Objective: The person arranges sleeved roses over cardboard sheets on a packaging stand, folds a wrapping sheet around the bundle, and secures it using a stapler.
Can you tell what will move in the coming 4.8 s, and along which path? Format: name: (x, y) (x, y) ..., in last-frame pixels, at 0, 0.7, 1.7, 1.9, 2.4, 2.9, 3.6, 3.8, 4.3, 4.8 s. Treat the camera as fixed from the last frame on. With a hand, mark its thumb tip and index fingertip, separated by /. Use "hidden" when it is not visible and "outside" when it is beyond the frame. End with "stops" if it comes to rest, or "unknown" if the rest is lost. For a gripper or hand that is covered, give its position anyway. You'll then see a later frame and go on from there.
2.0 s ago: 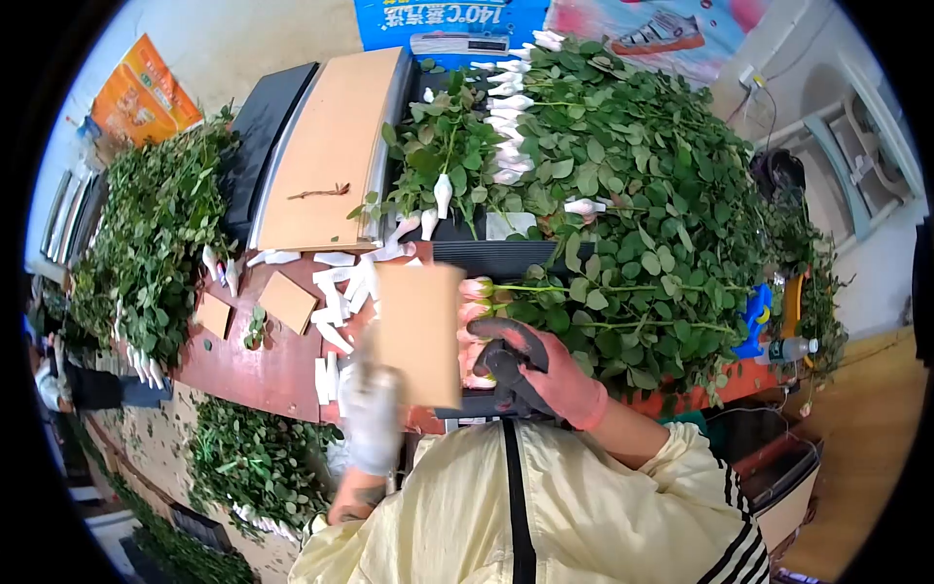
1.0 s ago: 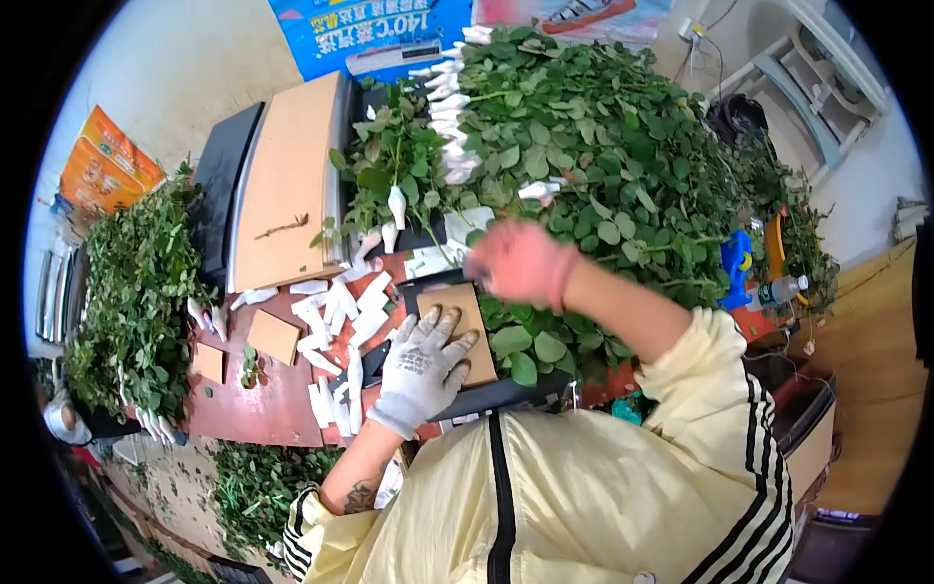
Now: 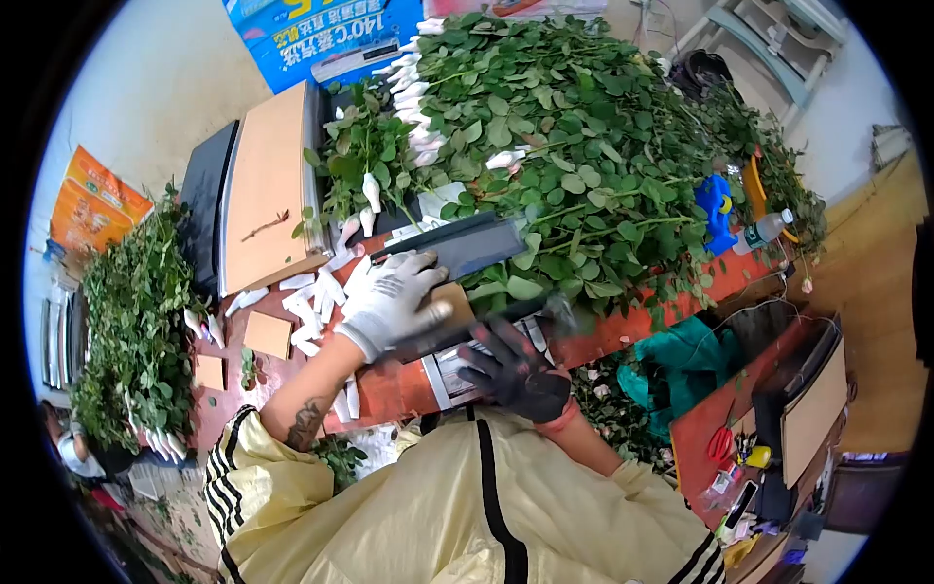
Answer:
black wrapping sheet: (467, 285) (463, 285) (451, 290) (450, 287) (439, 289) (441, 290) (427, 280) (430, 294) (443, 283) (444, 283)
black stapler: (337, 335) (337, 335) (337, 335) (337, 335) (337, 335) (366, 331) (321, 318) (317, 318) (349, 323) (369, 313)
left hand: (443, 306)/(437, 271) (425, 276)/(423, 265) (428, 269)/(414, 266) (426, 272)/(417, 268) (424, 266)/(413, 267) (370, 356)/(361, 321) (345, 337)/(315, 320) (340, 338)/(322, 327) (356, 359)/(329, 322) (369, 342)/(370, 314)
right hand: (527, 364)/(499, 323) (579, 293)/(560, 267) (453, 265)/(452, 246) (468, 263)/(464, 238) (448, 301)/(447, 273) (419, 291)/(431, 279) (425, 283)/(435, 271) stops

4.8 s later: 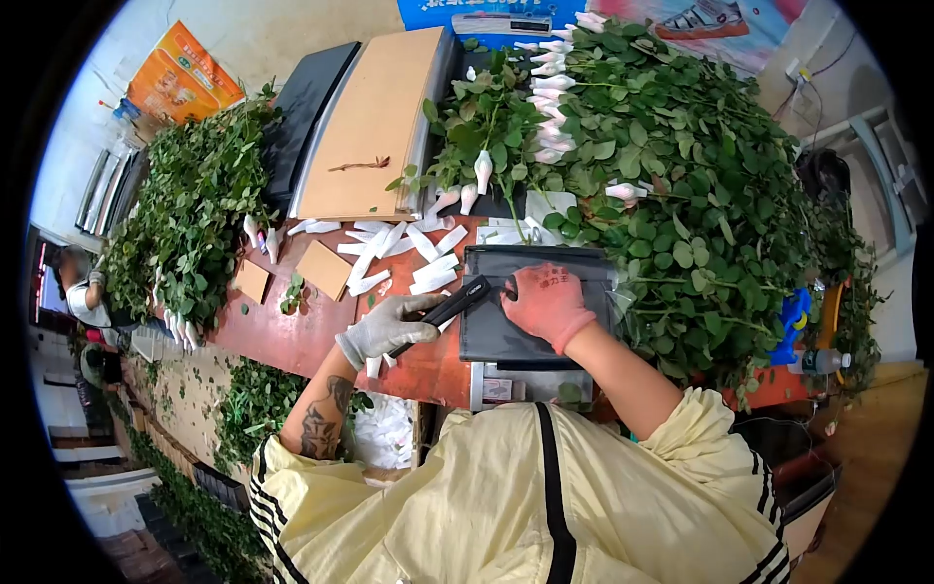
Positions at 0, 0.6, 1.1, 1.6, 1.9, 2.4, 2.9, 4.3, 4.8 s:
black wrapping sheet: (531, 310) (531, 311) (510, 305) (521, 309) (522, 309) (518, 306) (524, 311) (537, 302) (564, 314)
black stapler: (445, 310) (438, 309) (392, 339) (347, 288) (383, 257) (402, 251) (352, 324) (468, 343) (694, 291)
left hand: (433, 336)/(442, 302) (430, 341)/(433, 322) (343, 380)/(373, 312) (360, 291)/(339, 265) (401, 264)/(381, 229) (415, 243)/(403, 229) (363, 336)/(351, 296) (504, 412)/(511, 401) (573, 304)/(570, 268)
right hand: (505, 294)/(520, 288) (505, 296)/(521, 286) (441, 364)/(434, 306) (521, 300)/(528, 279) (526, 296)/(529, 276) (525, 296)/(530, 277) (535, 293)/(534, 273) (529, 370)/(527, 325) (719, 337)/(714, 270)

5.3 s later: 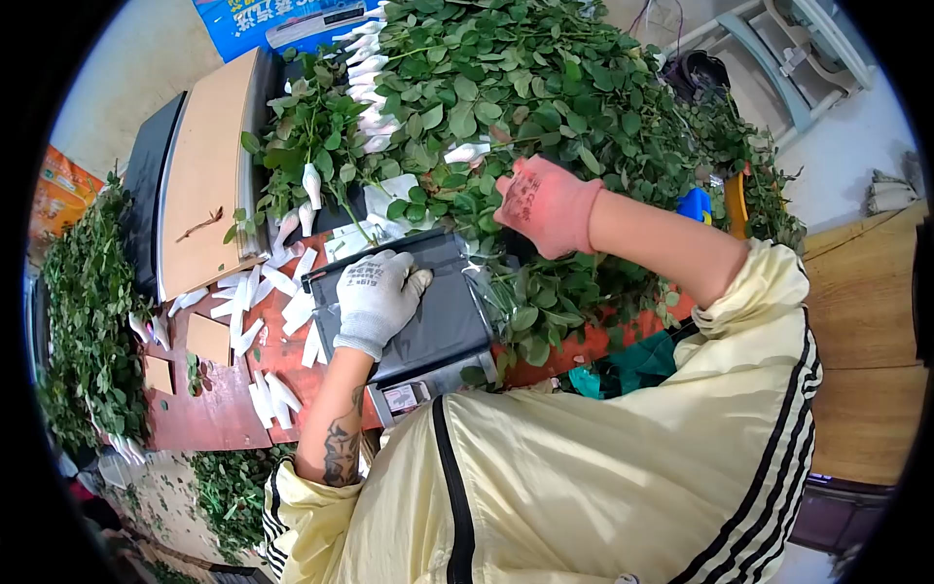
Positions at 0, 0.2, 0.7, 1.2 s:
right hand: (548, 233)/(523, 217) (553, 238)/(528, 219) (563, 269)/(549, 236) (560, 273)/(537, 248)

